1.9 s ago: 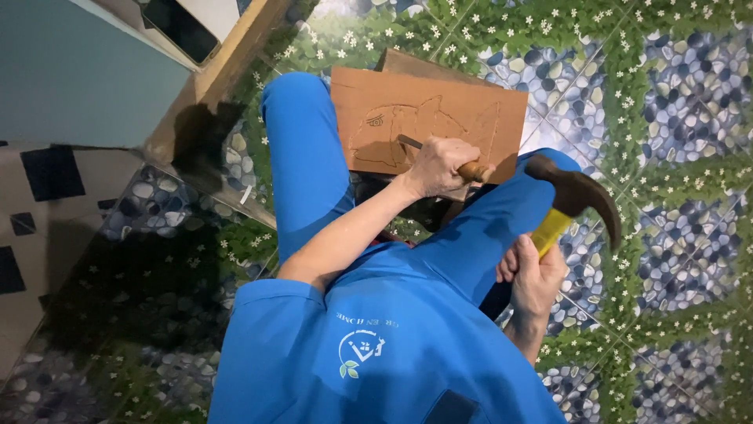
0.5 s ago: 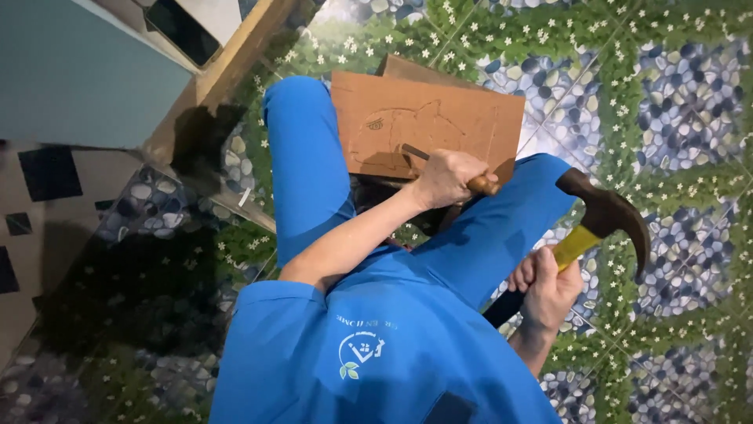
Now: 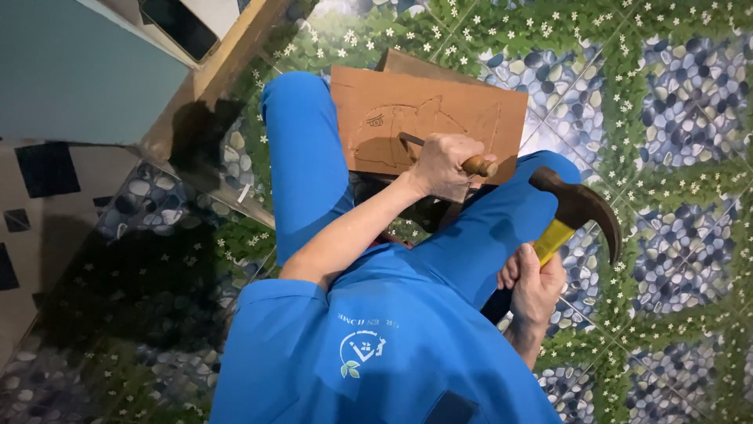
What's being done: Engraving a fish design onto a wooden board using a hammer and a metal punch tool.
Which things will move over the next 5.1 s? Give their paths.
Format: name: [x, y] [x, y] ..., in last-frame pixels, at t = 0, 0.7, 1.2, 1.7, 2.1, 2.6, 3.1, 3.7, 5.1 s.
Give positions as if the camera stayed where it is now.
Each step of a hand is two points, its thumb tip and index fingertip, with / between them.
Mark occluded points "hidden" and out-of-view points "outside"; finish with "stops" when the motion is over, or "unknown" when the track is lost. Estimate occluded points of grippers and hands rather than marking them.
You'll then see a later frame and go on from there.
claw hammer with yellow and black handle: [549, 241] [555, 238] [544, 235] [539, 235] [553, 238] [522, 230] [534, 217] [539, 162] [497, 204]
metal punch with wooden handle: [447, 153] [448, 144] [450, 150] [445, 153] [446, 153] [447, 151] [433, 162] [405, 165] [406, 207]
left hand: [492, 157]/[467, 168] [490, 141]/[470, 154] [490, 149]/[468, 161] [483, 177]/[466, 167] [491, 151]/[467, 165] [488, 150]/[473, 162] [444, 180]/[446, 150] [416, 179]/[409, 134] [431, 212]/[440, 176]
right hand: [529, 243]/[520, 253] [528, 236]/[519, 248] [523, 235]/[515, 251] [519, 236]/[510, 249] [529, 238]/[522, 247] [503, 233]/[500, 251] [516, 214]/[517, 221] [516, 163]/[520, 161] [479, 199]/[483, 197]

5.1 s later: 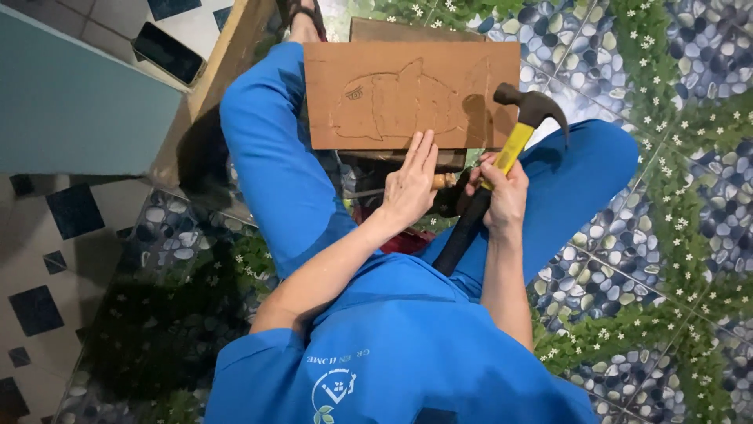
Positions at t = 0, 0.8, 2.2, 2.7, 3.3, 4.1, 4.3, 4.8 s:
claw hammer with yellow and black handle: [502, 165] [497, 159] [483, 159] [490, 172] [563, 201] [578, 204] [583, 205] [602, 204]
metal punch with wooden handle: [406, 187] [424, 232] [359, 245] [418, 96] [508, 105] [509, 101] [509, 107] [505, 110]
left hand: [434, 189]/[435, 147] [459, 243]/[475, 244] [400, 208]/[376, 246] [459, 91]/[454, 92] [562, 120]/[533, 123] [553, 117]/[547, 100] [547, 124]/[549, 105] [547, 110]/[545, 111]
right hand: [482, 164]/[486, 161] [481, 157]/[482, 149] [465, 162]/[471, 156] [476, 166]/[481, 154] [544, 198]/[545, 198] [557, 202]/[558, 202] [567, 204]/[564, 205] [579, 201]/[576, 205]

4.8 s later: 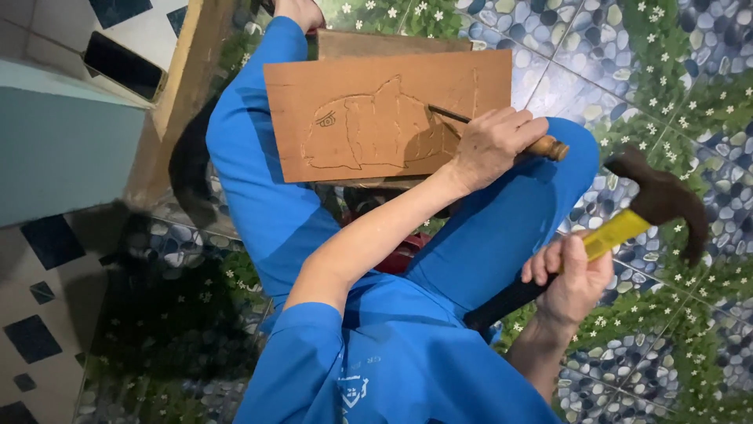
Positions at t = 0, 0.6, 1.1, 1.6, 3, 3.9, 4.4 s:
claw hammer with yellow and black handle: [601, 241] [586, 231] [583, 243] [578, 243] [591, 241] [601, 255] [575, 240]
left hand: [543, 132]/[540, 134] [547, 127]/[530, 126] [552, 136]/[527, 137] [549, 140]/[532, 149] [544, 124]/[519, 131] [561, 138]/[534, 145] [558, 130]/[528, 139]
right hand: [576, 237]/[573, 240] [564, 226]/[558, 240] [563, 238]/[559, 243] [557, 237]/[554, 240] [568, 232]/[563, 239] [579, 244]/[572, 252] [552, 235]/[548, 243]

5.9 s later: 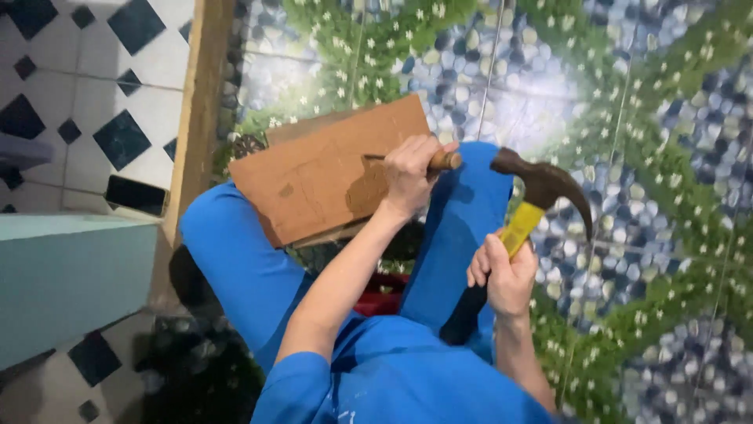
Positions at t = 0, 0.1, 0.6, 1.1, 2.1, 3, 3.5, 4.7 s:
claw hammer with yellow and black handle: [512, 239] [496, 240] [502, 239] [506, 240] [503, 221] [510, 228] [511, 228] [532, 175]
metal punch with wooden handle: [412, 159] [409, 164] [410, 161] [416, 159] [405, 156] [418, 154] [418, 155] [437, 131]
left hand: [456, 146]/[436, 168] [455, 149]/[433, 172] [452, 149]/[431, 166] [460, 146]/[444, 156] [449, 150]/[430, 159] [458, 151]/[444, 151] [458, 147]/[447, 150] [461, 112]/[461, 113]
right hand: [490, 235]/[486, 243] [477, 240]/[476, 252] [480, 241]/[480, 247] [484, 239]/[487, 253] [485, 226]/[487, 233] [496, 227]/[495, 231] [494, 230]/[494, 235] [513, 175]/[517, 184]

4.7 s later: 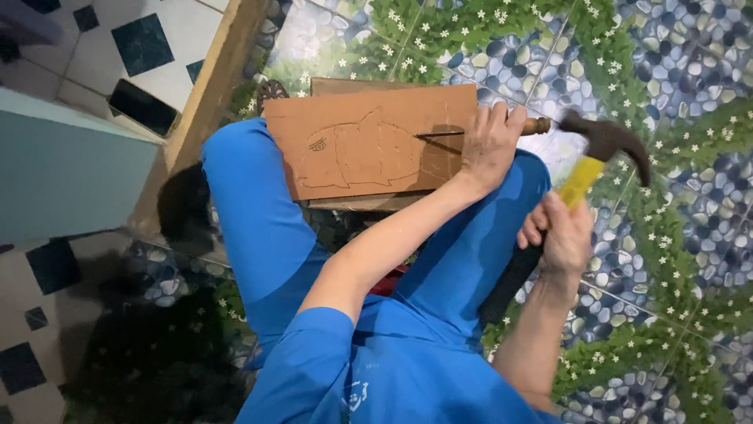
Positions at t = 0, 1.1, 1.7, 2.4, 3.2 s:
claw hammer with yellow and black handle: [568, 198] [565, 217] [576, 220] [542, 225] [555, 241]
metal punch with wooden handle: [484, 131] [480, 131] [480, 134] [466, 140] [470, 142]
left hand: [514, 118]/[515, 119] [508, 126]/[514, 124] [506, 137]/[515, 128] [487, 141]/[504, 141] [485, 150]/[505, 145]
right hand: [550, 194]/[551, 202] [548, 210]/[548, 217] [558, 214]/[558, 219] [526, 220]/[525, 231] [537, 237]/[536, 243]

